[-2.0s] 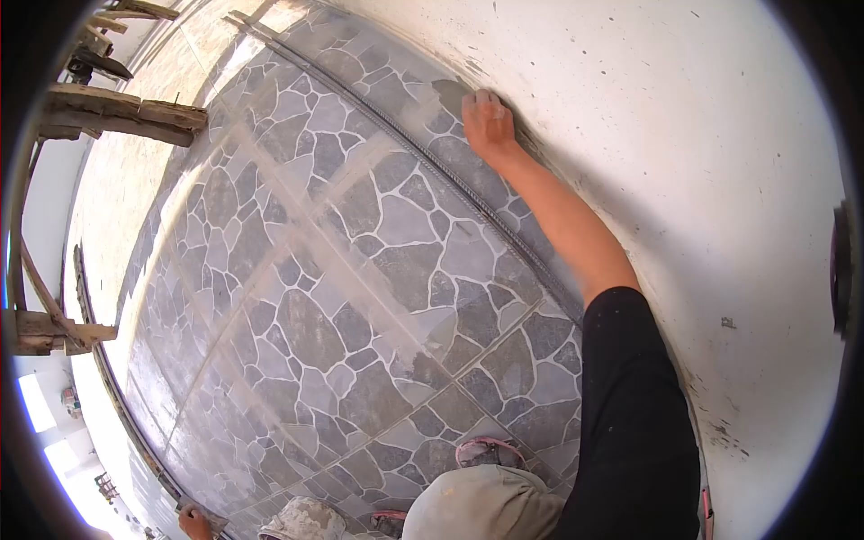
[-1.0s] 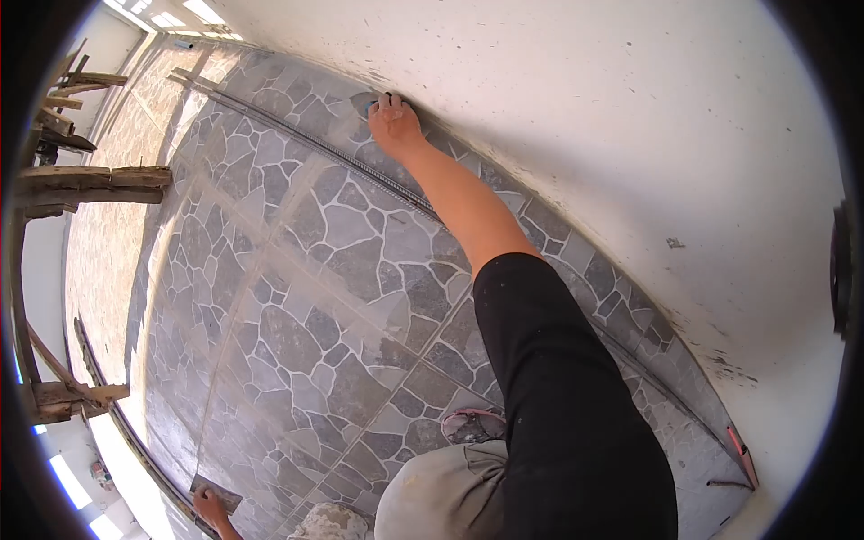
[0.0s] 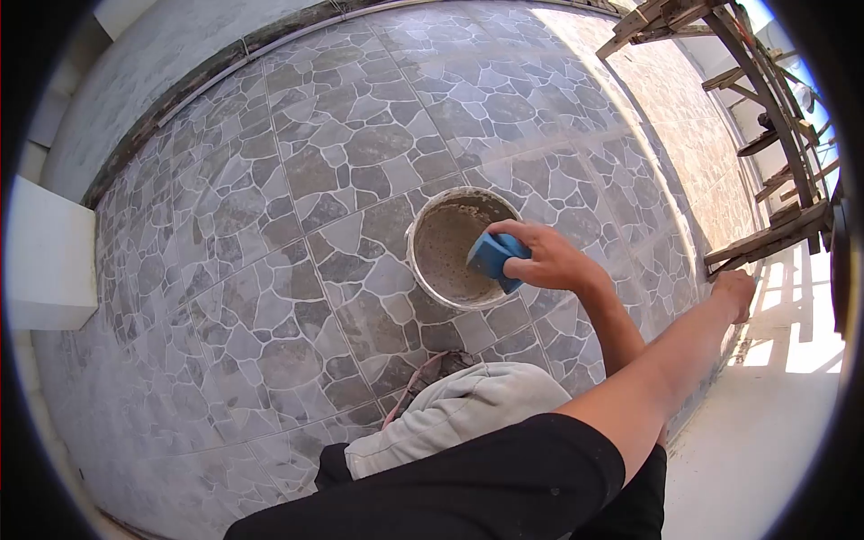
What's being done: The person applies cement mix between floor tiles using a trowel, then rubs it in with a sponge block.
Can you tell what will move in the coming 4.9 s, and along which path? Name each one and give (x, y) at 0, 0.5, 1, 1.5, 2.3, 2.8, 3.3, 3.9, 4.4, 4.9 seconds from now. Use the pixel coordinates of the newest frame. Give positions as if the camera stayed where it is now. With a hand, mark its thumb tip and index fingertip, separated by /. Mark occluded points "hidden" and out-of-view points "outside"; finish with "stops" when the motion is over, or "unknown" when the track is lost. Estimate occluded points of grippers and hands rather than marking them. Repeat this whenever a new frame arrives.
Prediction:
blue sponge block: (497, 258) (476, 257) (460, 256) (462, 228) (584, 450) (610, 511) (563, 525) (615, 491) (606, 497) (658, 447)
flat metal trowel: hidden hidden hidden hidden (686, 277) (590, 169) (567, 182) (547, 173) (562, 190) (529, 144)
left hand: (727, 297)/(726, 288) (696, 279)/(697, 274) (693, 276)/(693, 271) (693, 278)/(692, 277) (698, 265)/(698, 262) (603, 163)/(601, 160) (584, 179)/(577, 174) (565, 168)/(557, 163) (578, 186)/(571, 182) (547, 138)/(540, 131)
right hand: (556, 285)/(536, 244) (470, 273)/(471, 246) (458, 238)/(455, 247) (466, 248)/(461, 230) (510, 284)/(524, 257) (602, 517)/(618, 513) (555, 529)/(564, 529) (603, 501)/(611, 499) (600, 499)/(607, 500) (654, 448)/(657, 450)

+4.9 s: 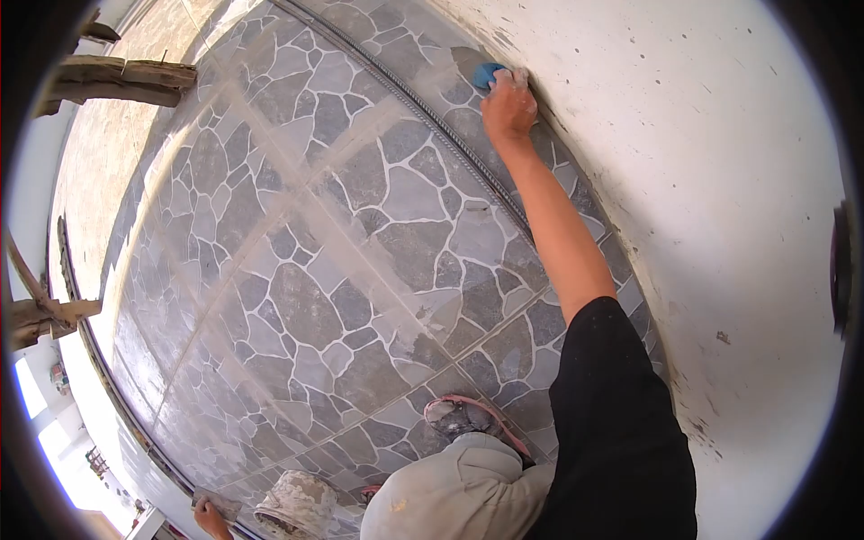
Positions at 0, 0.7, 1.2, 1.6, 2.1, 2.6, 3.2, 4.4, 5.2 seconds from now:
blue sponge block: (489, 77) (619, 238) (582, 264) (588, 291) (574, 240) (588, 258) (595, 245) (561, 307) (563, 307)
flat metal trowel: (216, 505) (169, 453) (178, 465) (191, 491) (182, 458) (191, 468) (191, 470) (177, 455) (192, 479)
left hand: (205, 501)/(203, 496) (158, 449)/(156, 441) (164, 462)/(161, 455) (176, 483)/(174, 479) (169, 455)/(167, 448) (176, 464)/(172, 458) (177, 464)/(173, 459) (165, 451)/(162, 444) (178, 476)/(175, 470)
right hand: (492, 89)/(495, 78) (613, 250)/(622, 237) (586, 271)/(582, 251) (587, 290)/(579, 275) (579, 264)/(570, 248) (585, 275)/(581, 259) (598, 267)/(597, 249) (569, 314)/(562, 302) (571, 308)/(560, 298)

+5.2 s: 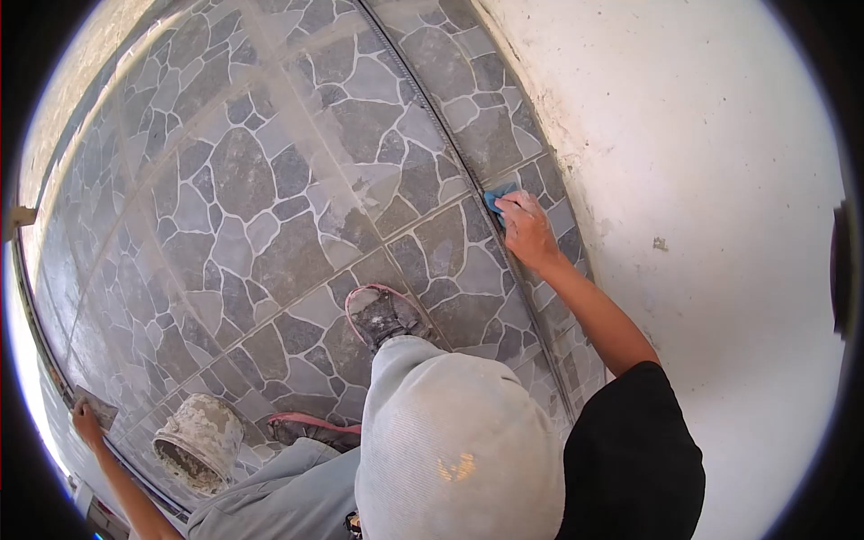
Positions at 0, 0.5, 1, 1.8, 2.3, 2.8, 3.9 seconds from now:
blue sponge block: (499, 201) (496, 154) (494, 190) (497, 190) (512, 179) (487, 171) (513, 174)
pair of long steel rebar rods: (462, 162) (462, 162) (462, 162) (462, 162) (462, 162) (462, 162) (514, 142)
left hand: (81, 401)/(79, 395) (78, 386)/(76, 380) (72, 387)/(70, 380) (82, 397)/(80, 392) (79, 396)/(77, 391) (82, 397)/(81, 392) (88, 408)/(87, 404)
right hand: (507, 203)/(497, 192) (508, 169)/(496, 156) (496, 193)/(487, 183) (505, 196)/(494, 182) (519, 184)/(512, 171) (508, 174)/(503, 158) (515, 186)/(520, 168)

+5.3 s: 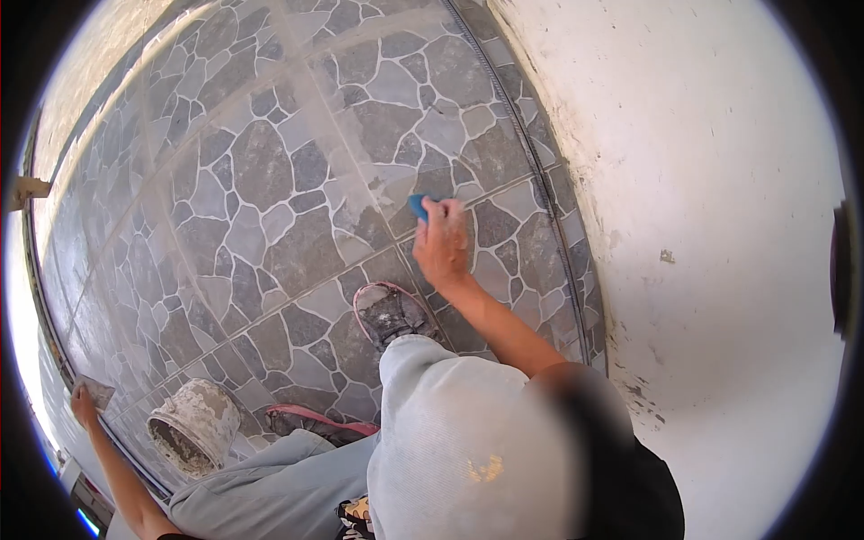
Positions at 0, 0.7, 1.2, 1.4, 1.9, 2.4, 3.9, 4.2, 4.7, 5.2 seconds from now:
blue sponge block: (423, 207) (317, 68) (483, 153) (325, 15) (361, 90) (487, 154) (362, 209) (273, 55) (390, 234) (354, 223)
flat metal trowel: (93, 393) (83, 365) (101, 437) (81, 373) (93, 449) hidden (141, 500) (99, 439) (124, 468) (120, 461)
left hand: (79, 383)/(79, 380) (72, 369)/(70, 363) (87, 424)/(86, 420) (71, 375)/(69, 369) (81, 444)/(80, 439) (133, 532)/(132, 531) (124, 492)/(122, 489) (90, 438)/(87, 433) (108, 460)/(105, 456) (89, 445)/(85, 439)
right hand: (435, 222)/(438, 203) (331, 79)/(326, 74) (472, 159)/(486, 144) (340, 28)/(347, 7) (389, 75)/(368, 72) (501, 149)/(487, 139) (370, 208)/(348, 197) (284, 68)/(277, 60) (403, 240)/(380, 228) (363, 230)/(340, 229)

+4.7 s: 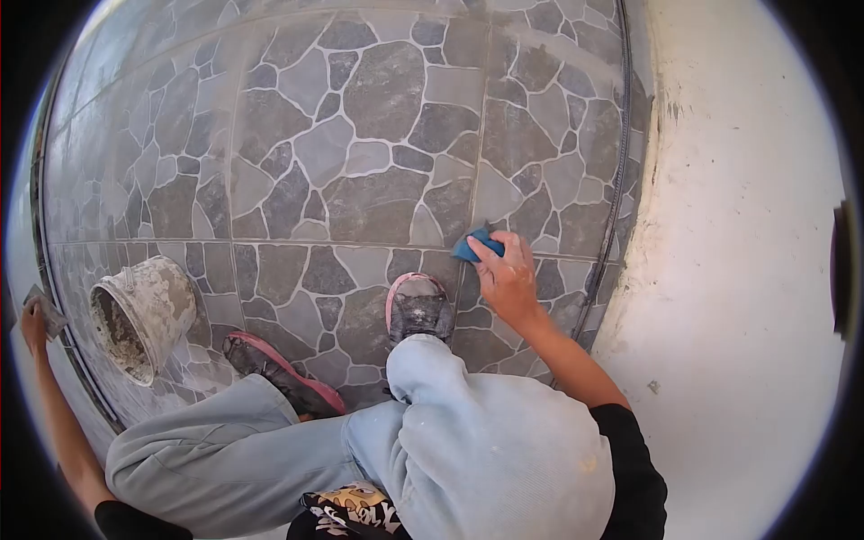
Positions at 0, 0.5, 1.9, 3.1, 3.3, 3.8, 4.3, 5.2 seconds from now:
blue sponge block: (477, 246) (452, 214) (424, 224) (484, 101) (473, 239) (477, 58) (473, 226) (476, 227)
flat metal trowel: (45, 312) (44, 303) (53, 340) (46, 300) (51, 309) (23, 233) (66, 157) hidden
right hand: (482, 257)/(473, 236) (456, 226)/(435, 211) (450, 203)/(427, 180) (490, 120)/(479, 98) (489, 236)/(472, 217) (488, 77)/(478, 58) (487, 241)/(478, 214) (483, 231)/(468, 216)

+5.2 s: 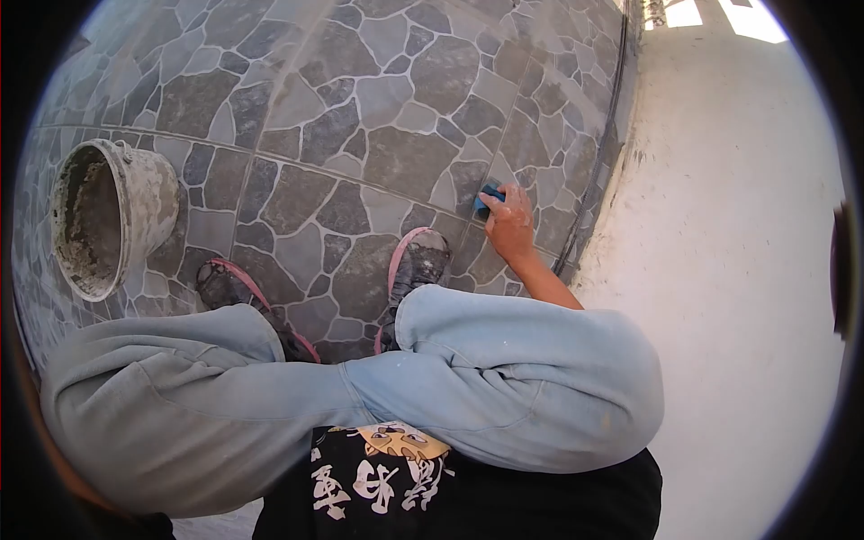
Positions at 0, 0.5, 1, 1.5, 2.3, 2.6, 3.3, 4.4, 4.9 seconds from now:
blue sponge block: (489, 201) (503, 152) (488, 186) (492, 186) (514, 103) (521, 67) (554, 73) outside (418, 1)
right hand: (494, 205)/(485, 191) (503, 169)/(497, 153) (495, 189)/(490, 177) (497, 199)/(492, 182) (517, 112)/(513, 97) (525, 84)/(521, 68) (557, 82)/(551, 66) outside outside

